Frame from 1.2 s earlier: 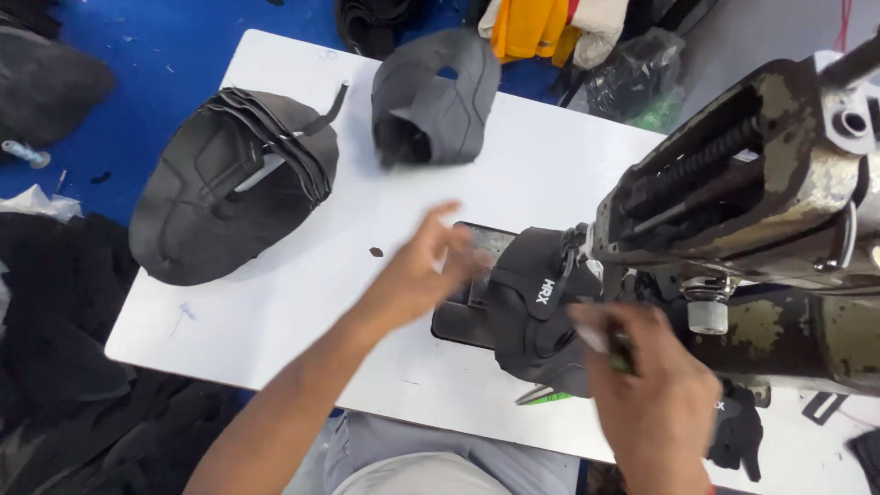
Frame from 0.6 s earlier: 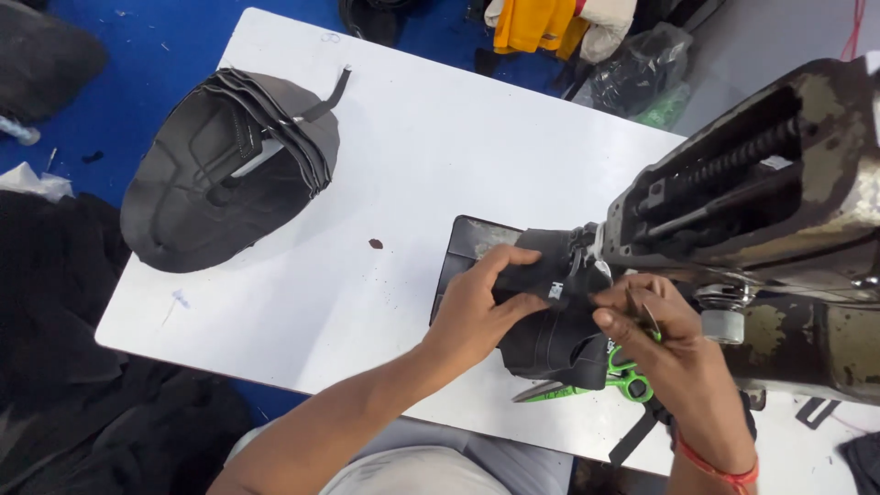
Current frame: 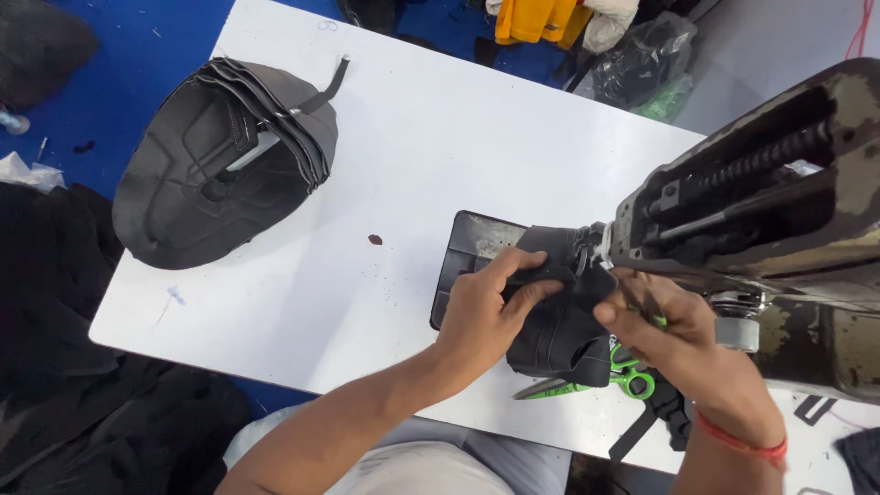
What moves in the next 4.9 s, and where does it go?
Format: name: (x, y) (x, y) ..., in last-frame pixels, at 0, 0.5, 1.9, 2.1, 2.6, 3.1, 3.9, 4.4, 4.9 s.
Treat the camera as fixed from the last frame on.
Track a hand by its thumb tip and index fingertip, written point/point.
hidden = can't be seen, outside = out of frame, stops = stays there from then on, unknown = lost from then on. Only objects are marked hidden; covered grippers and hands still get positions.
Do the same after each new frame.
green-handled thread snips: (643, 304) (639, 296) (643, 308) (642, 308) (635, 306) (627, 312) (665, 307) (670, 307) (642, 306)
left hand: (552, 287)/(543, 262) (557, 290)/(542, 262) (560, 298)/(557, 292) (553, 298)/(558, 291) (555, 296)/(559, 287) (557, 296)/(558, 287) (560, 294)/(557, 284) (559, 296)/(554, 283) (560, 292)/(552, 272)
right hand: (608, 314)/(607, 300) (593, 299)/(605, 312) (601, 309)/(596, 293) (596, 310)/(592, 293) (592, 312)/(588, 294) (587, 309)/(587, 290) (611, 305)/(606, 294) (650, 293)/(636, 283) (593, 305)/(606, 287)

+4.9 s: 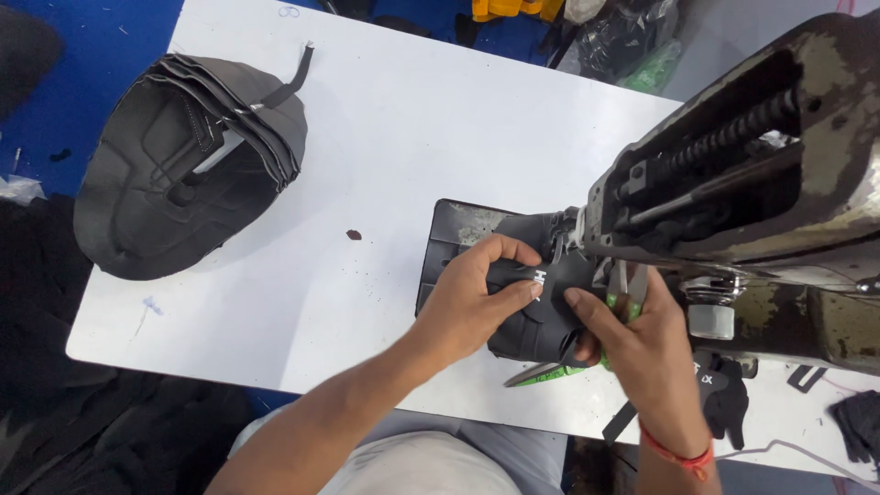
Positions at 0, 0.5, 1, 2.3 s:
black shoe upper with HRX logo: (539, 289) (529, 288) (530, 280) (536, 267)
green-handled thread snips: (626, 292) (613, 305) (612, 288) (602, 324)
right hand: (575, 294)/(589, 274) (564, 297)/(577, 266) (563, 281)/(568, 258) (554, 317)/(556, 304)

